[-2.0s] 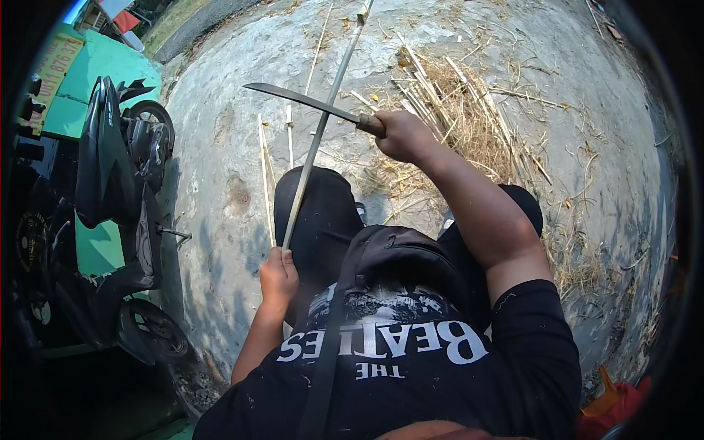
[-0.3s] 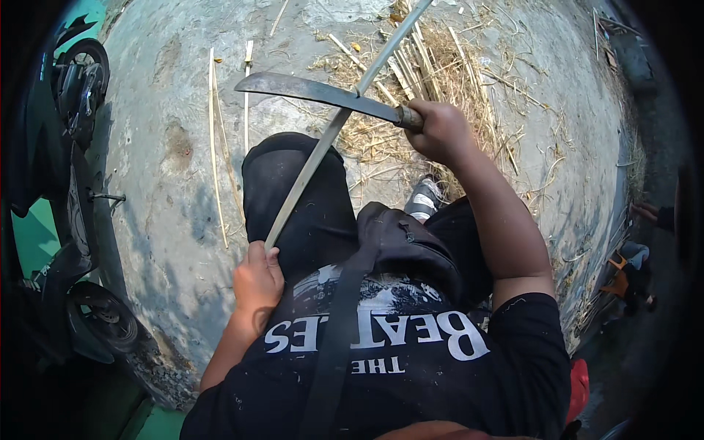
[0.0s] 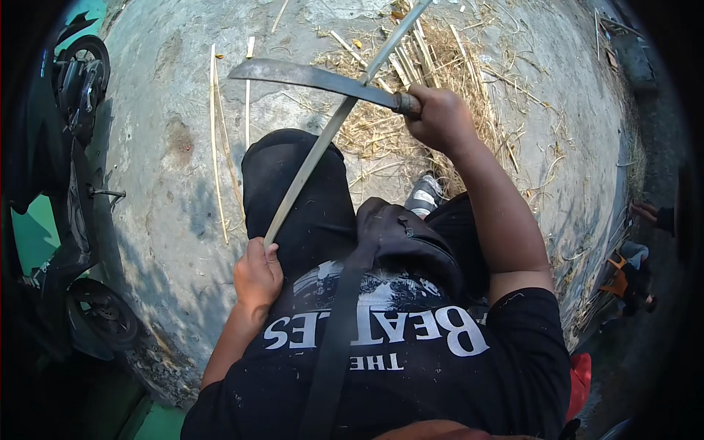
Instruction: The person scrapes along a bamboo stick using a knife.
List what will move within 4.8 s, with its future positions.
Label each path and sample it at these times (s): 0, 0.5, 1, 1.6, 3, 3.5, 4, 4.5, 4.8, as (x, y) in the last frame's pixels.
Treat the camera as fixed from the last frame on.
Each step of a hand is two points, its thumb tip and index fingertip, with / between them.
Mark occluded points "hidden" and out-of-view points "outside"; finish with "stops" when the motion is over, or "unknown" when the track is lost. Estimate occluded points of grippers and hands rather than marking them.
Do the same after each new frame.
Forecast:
long curved knife with wooden handle: (328, 81) (337, 68) (323, 85) (328, 122) (355, 48) (323, 81) (363, 42) (372, 29) (300, 91)
long split bamboo stick: (331, 130) (335, 114) (328, 107) (342, 106) (342, 113) (335, 97) (339, 98) (338, 99) (325, 100)
left hand: (273, 244)/(266, 250) (270, 240)/(263, 248) (264, 238)/(257, 243) (264, 231)/(254, 236) (272, 230)/(262, 242) (271, 223)/(259, 235) stops
right hand: (406, 108)/(413, 105) (416, 96)/(420, 95) (408, 98)/(407, 92) (410, 104)/(413, 100) (413, 102)/(406, 93) (400, 116)/(396, 109) (418, 95)/(413, 88) (417, 91)/(414, 87) (386, 121)/(380, 111)

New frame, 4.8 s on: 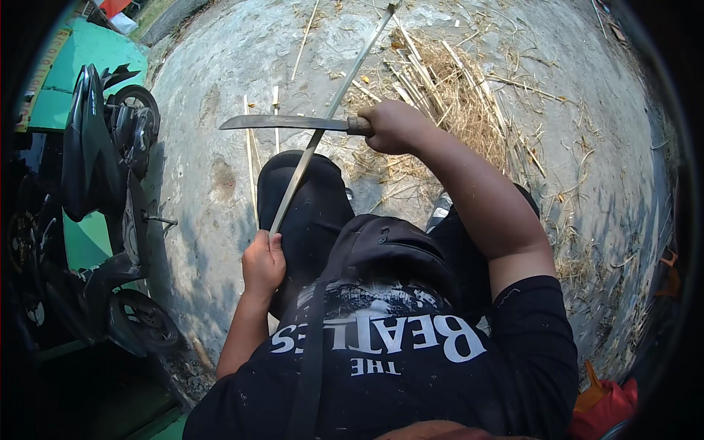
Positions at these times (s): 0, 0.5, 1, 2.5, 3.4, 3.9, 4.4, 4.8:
long curved knife with wooden handle: (297, 122) (306, 97) (317, 101) (299, 130) (314, 96) (316, 79) (321, 75) (349, 61)
right hand: (374, 137)/(370, 129) (378, 130)/(373, 124) (388, 127)/(384, 120) (372, 141)/(369, 135) (382, 123)/(380, 117) (379, 117)/(379, 112) (385, 113)/(383, 106) (401, 104)/(399, 98)

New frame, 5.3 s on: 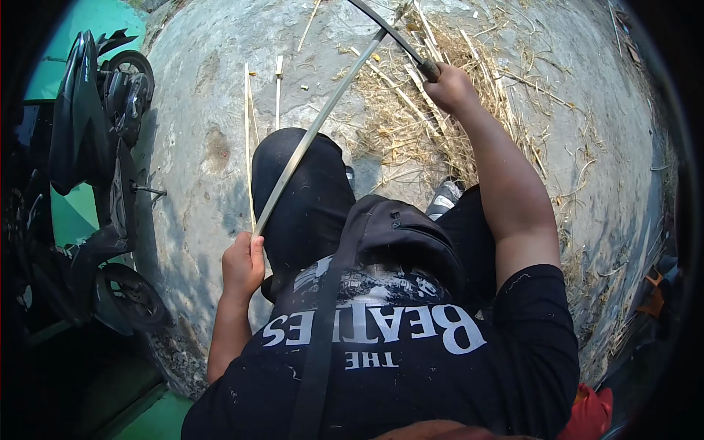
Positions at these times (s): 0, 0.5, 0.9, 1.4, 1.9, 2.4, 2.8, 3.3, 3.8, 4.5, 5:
long curved knife with wooden handle: (385, 26) (384, 40) (359, 52) (319, 97) (377, 30) (374, 31) (384, 29) (350, 66) (399, 36) (319, 138) (328, 127)
long split bamboo stick: (318, 123) (323, 124) (318, 130) (315, 125) (305, 120) (309, 117) (320, 113) (329, 108) (337, 117) (338, 129) (334, 122)
left hand: (258, 239)/(253, 246) (246, 240)/(242, 247) (236, 256)/(232, 264) (242, 252)/(239, 264) (232, 255)/(228, 264) (246, 238)/(241, 244) (247, 228)/(242, 239) (254, 224)/(252, 234) (249, 227)/(245, 233) (259, 233)/(256, 244) (258, 229)/(251, 242)
right hand: (427, 83)/(432, 78) (430, 86)/(434, 81) (418, 93)/(420, 90) (392, 107)/(396, 101) (427, 81)/(427, 77) (430, 76)/(435, 73) (421, 83)/(436, 79) (423, 88)/(432, 84) (460, 82)/(468, 79) (399, 137)/(402, 129) (408, 136)/(402, 127)

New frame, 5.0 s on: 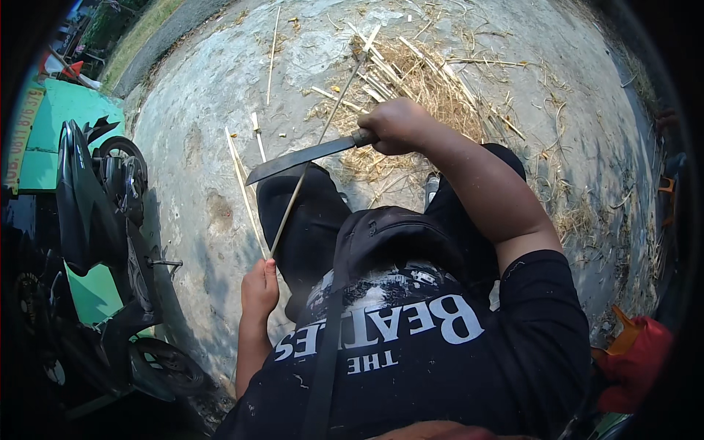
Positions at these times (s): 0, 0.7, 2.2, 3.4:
long curved knife with wooden handle: (310, 153) (307, 122) (322, 71) (291, 118)
right hand: (380, 140)/(373, 134) (373, 130)/(367, 126) (378, 105)/(377, 100) (360, 132)/(352, 129)

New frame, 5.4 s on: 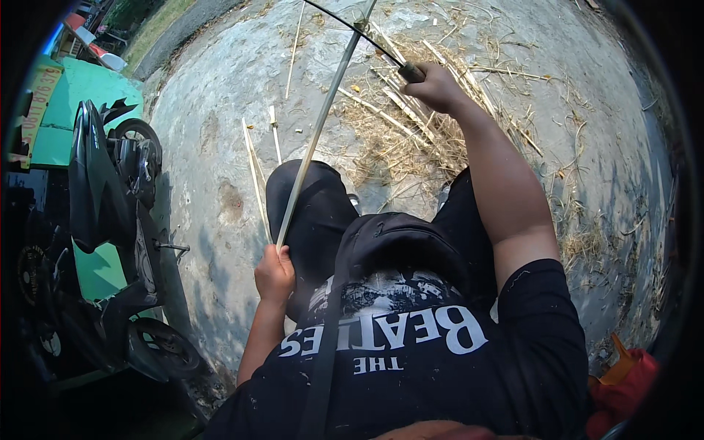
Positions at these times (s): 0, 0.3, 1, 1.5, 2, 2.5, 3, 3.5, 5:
long curved knife with wooden handle: (362, 33) (360, 27) (319, 107) (359, 42) (375, 30) (350, 40) (335, 88) (340, 79) (344, 75)
long split bamboo stick: (318, 128) (310, 124) (313, 143) (322, 148) (317, 144) (316, 137) (307, 140) (307, 137) (303, 134)
left hand: (286, 246)/(278, 255) (284, 247)/(278, 255) (269, 265)/(276, 283) (278, 271)/(279, 287) (281, 268)/(280, 279) (284, 267)/(281, 279) (283, 264)/(279, 275) (282, 263)/(279, 271) (280, 258)/(279, 264)
right hand: (403, 92)/(407, 82) (382, 87)/(392, 81) (395, 101)/(399, 97) (412, 87)/(413, 81) (424, 79)/(424, 72) (411, 82)/(409, 70) (406, 105)/(402, 100) (410, 102)/(408, 96) (406, 103)/(409, 94)

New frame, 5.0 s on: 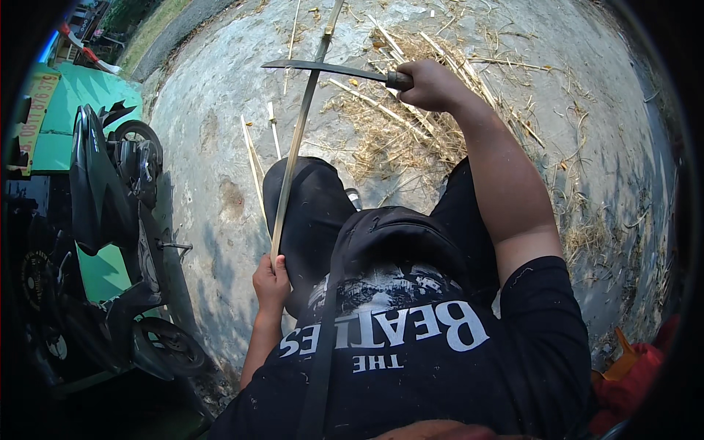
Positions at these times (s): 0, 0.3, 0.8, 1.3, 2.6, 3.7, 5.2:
long curved knife with wooden handle: (338, 69) (337, 69) (333, 69) (314, 122) (317, 130) (298, 174) (308, 127)
long split bamboo stick: (299, 130) (298, 130) (297, 129) (305, 143) (315, 161) (318, 158) (304, 140)
left hand: (280, 255)/(279, 261) (280, 255)/(280, 260) (279, 254)/(279, 263) (279, 253)/(277, 265) (269, 262)/(263, 275) (275, 250)/(270, 263) (265, 248)/(261, 260)
right hand: (402, 95)/(404, 86) (401, 96)/(403, 87) (401, 97)/(396, 90) (388, 122)/(382, 117) (387, 120)/(385, 117) (364, 143)/(363, 138) (386, 128)/(377, 123)

